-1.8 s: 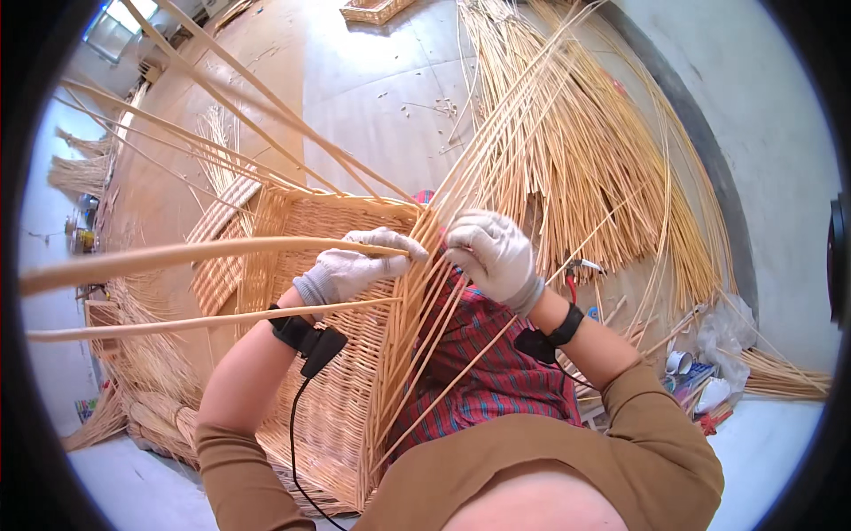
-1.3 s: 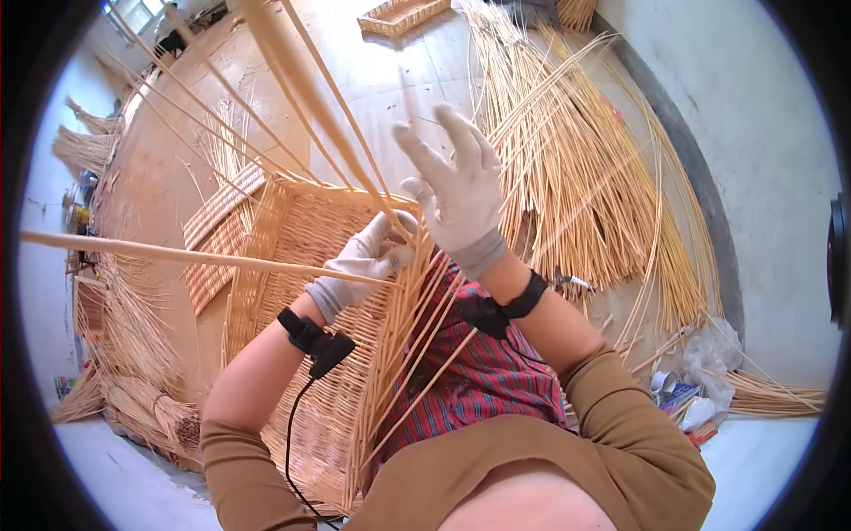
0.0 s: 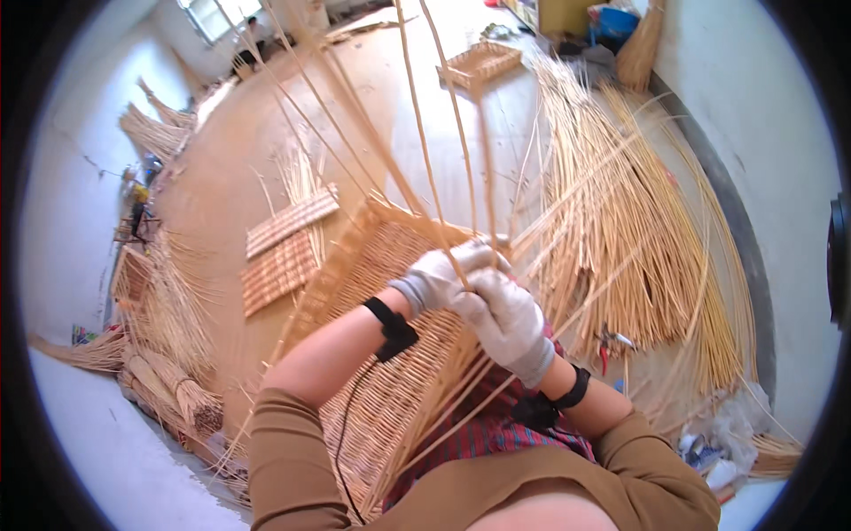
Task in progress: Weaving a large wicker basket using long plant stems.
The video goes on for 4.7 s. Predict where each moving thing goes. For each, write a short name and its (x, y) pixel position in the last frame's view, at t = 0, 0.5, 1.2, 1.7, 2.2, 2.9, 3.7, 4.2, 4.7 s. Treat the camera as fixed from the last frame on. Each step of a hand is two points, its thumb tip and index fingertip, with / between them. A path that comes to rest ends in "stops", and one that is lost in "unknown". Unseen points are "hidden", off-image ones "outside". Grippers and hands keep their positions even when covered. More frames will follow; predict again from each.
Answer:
large rectangular wicker basket with long stems: (379, 339) (368, 331) (375, 335) (388, 324) (381, 327) (361, 290) (364, 297) (372, 288) (364, 287)
left hand: (482, 287)/(504, 264) (481, 282)/(499, 266) (481, 276)/(488, 273) (494, 280)/(495, 243) (489, 280)/(496, 251) (376, 348)/(364, 319) (447, 338)/(437, 308) (326, 360)/(286, 339) (284, 384)/(291, 390)
right hand: (477, 289)/(469, 279) (500, 285)/(482, 308) (478, 251)/(506, 218) (519, 205)/(538, 190) (490, 224)/(483, 227) (486, 238)/(479, 242) (491, 284)/(489, 292) (508, 288)/(508, 298) (519, 276)/(510, 261)

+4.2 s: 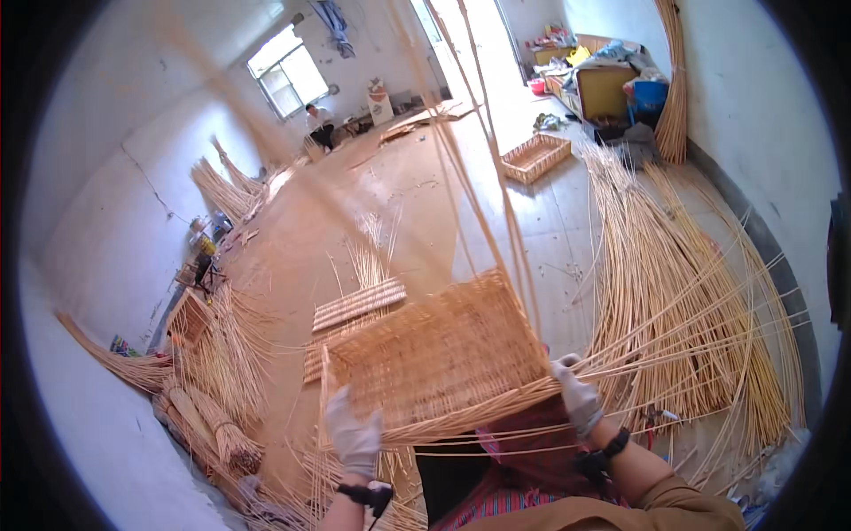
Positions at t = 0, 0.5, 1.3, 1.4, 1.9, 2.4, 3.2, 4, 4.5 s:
large rectangular wicker basket with long stems: (436, 361) (429, 363) (421, 372) (436, 361) (432, 367) (437, 365) (424, 370) (429, 376) (421, 375)
left hand: (387, 419)/(354, 397) (340, 442)/(345, 448) (501, 413)/(491, 380) (502, 405)/(492, 382) (502, 378)/(517, 358) (531, 391)/(533, 378) (532, 405)/(525, 383) (531, 386)/(523, 382) (525, 383)/(524, 378)
right hand: (556, 363)/(556, 372) (566, 353)/(559, 340) (537, 363)/(535, 370) (538, 362)/(537, 368) (537, 364)/(536, 373) (539, 364)/(534, 370) (588, 390)/(591, 383) (602, 369)/(611, 365) (566, 378)/(559, 366)

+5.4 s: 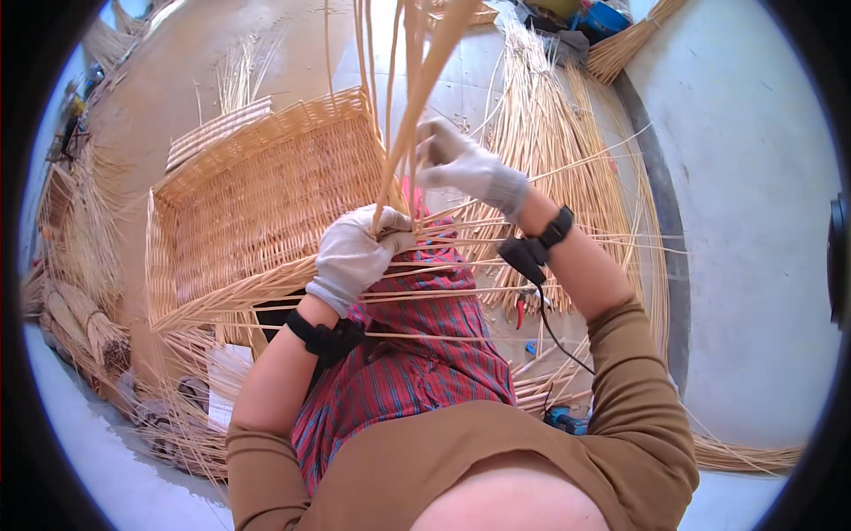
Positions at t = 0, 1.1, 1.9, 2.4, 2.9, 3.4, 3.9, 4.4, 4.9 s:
large rectangular wicker basket with long stems: (269, 210) (267, 204) (260, 209) (284, 196) (290, 188) (284, 200) (298, 201) (295, 201) (302, 208)
left hand: (412, 241)/(408, 228) (407, 247)/(403, 206) (388, 263)/(400, 236) (384, 270)/(407, 229) (384, 269)/(403, 230) (396, 266)/(411, 246) (410, 287)/(431, 267) (406, 287)/(428, 258) (400, 275)/(416, 258)
right hand: (419, 173)/(405, 155) (425, 212)/(433, 212) (499, 254)/(504, 253) (488, 203)/(494, 200) (465, 166)/(462, 162) (451, 174)/(428, 172) (440, 152)/(450, 141) (437, 141)/(440, 139) (471, 252)/(478, 260)

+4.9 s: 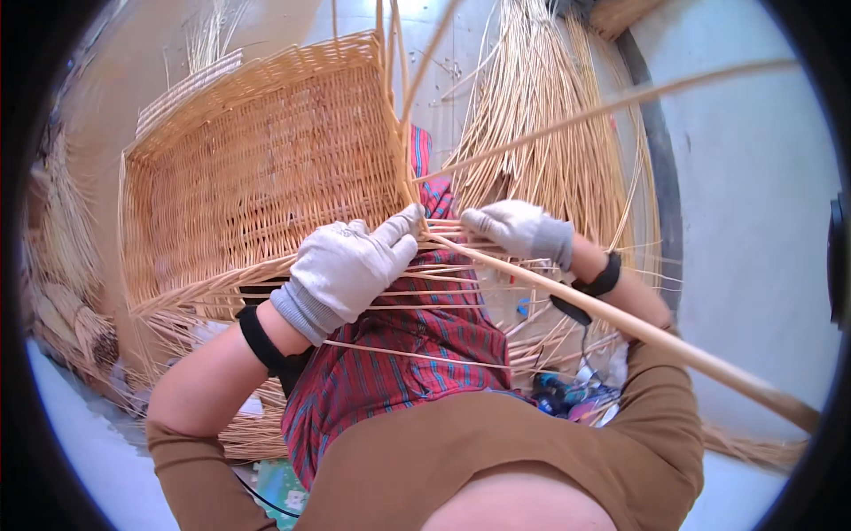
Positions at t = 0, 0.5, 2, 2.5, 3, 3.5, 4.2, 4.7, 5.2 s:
large rectangular wicker basket with long stems: (269, 179) (281, 181) (285, 177) (296, 176) (310, 168) (301, 171) (288, 176) (285, 175) (267, 163)
left hand: (385, 257)/(403, 235) (394, 256)/(401, 244) (389, 258)/(383, 247) (394, 256)/(382, 247) (398, 261)/(399, 218) (396, 265)/(401, 227) (386, 266)/(389, 250) stops
right hand: (466, 226)/(473, 232) (453, 203)/(443, 196) (468, 234)/(442, 267) (368, 157)/(381, 174) (351, 134)/(290, 106) (406, 109)/(399, 76) (395, 220)/(407, 181) (398, 243)/(418, 226) (412, 254)/(406, 233)

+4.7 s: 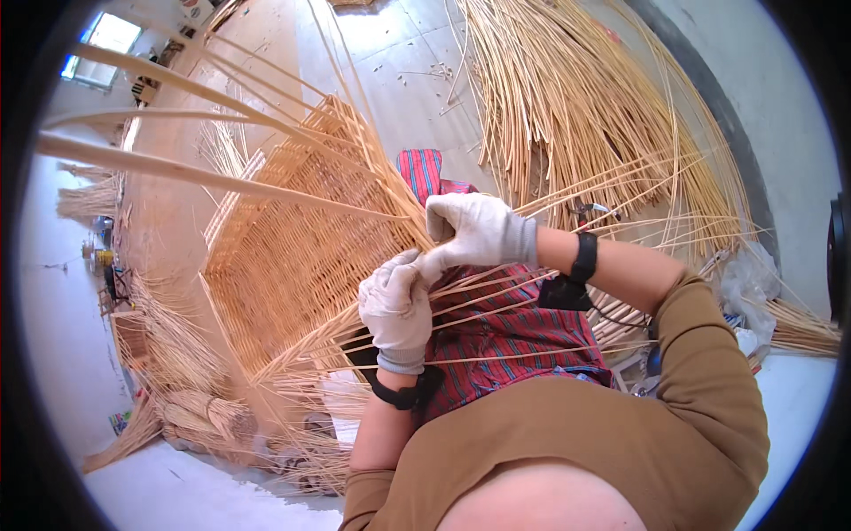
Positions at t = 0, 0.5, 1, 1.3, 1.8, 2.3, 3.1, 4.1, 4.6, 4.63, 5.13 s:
large rectangular wicker basket with long stems: (312, 246) (296, 244) (299, 262) (301, 268) (294, 273) (307, 265) (313, 258) (311, 258) (314, 248) (316, 245) (314, 252)
left hand: (425, 274)/(423, 266) (433, 275)/(424, 264) (419, 245)/(402, 239) (410, 218)/(410, 216) (413, 240)/(402, 237) (420, 234)/(399, 201) (409, 235)/(390, 197) (403, 231)/(378, 189) (409, 258)/(387, 204) (416, 256)/(391, 201) (408, 239)/(395, 201)
right hand: (423, 259)/(441, 236) (436, 263)/(422, 248) (423, 232)/(430, 217) (423, 255)/(446, 231) (360, 179)/(323, 161) (384, 126)/(399, 108) (474, 261)/(482, 247) (351, 180)/(297, 173) (396, 189)/(376, 156) (402, 200)/(378, 165) (394, 223)/(373, 182)

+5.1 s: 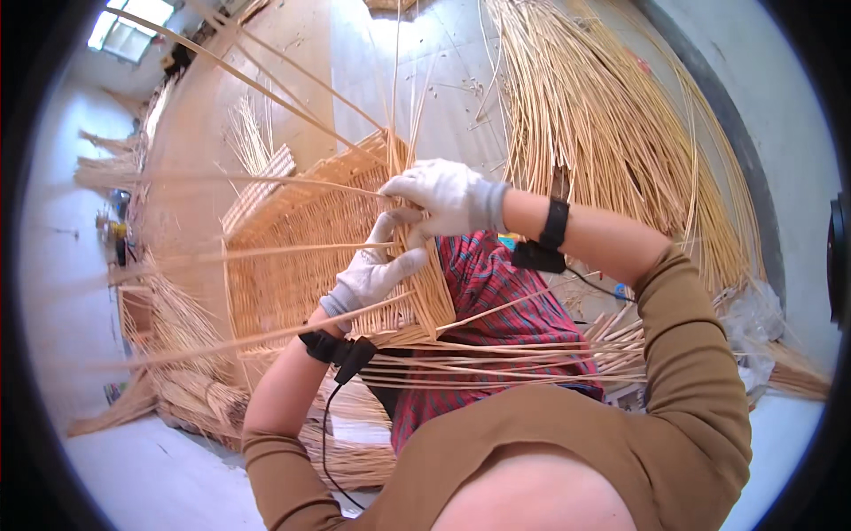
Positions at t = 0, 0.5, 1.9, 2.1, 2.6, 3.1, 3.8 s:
large rectangular wicker basket with long stems: (332, 259) (327, 260) (340, 291) (326, 302) (315, 302) (305, 300) (316, 294)
left hand: (425, 256)/(416, 217) (426, 260)/(421, 242) (439, 252)/(424, 227) (439, 252)/(423, 228) (442, 251)/(426, 225) (444, 251)/(430, 218) (437, 228)/(451, 213)
right hand: (412, 238)/(396, 196) (445, 230)/(449, 217) (438, 303)/(459, 292) (449, 313)/(461, 292) (493, 246)/(456, 264) (386, 311)/(389, 318) (421, 206)/(383, 179)

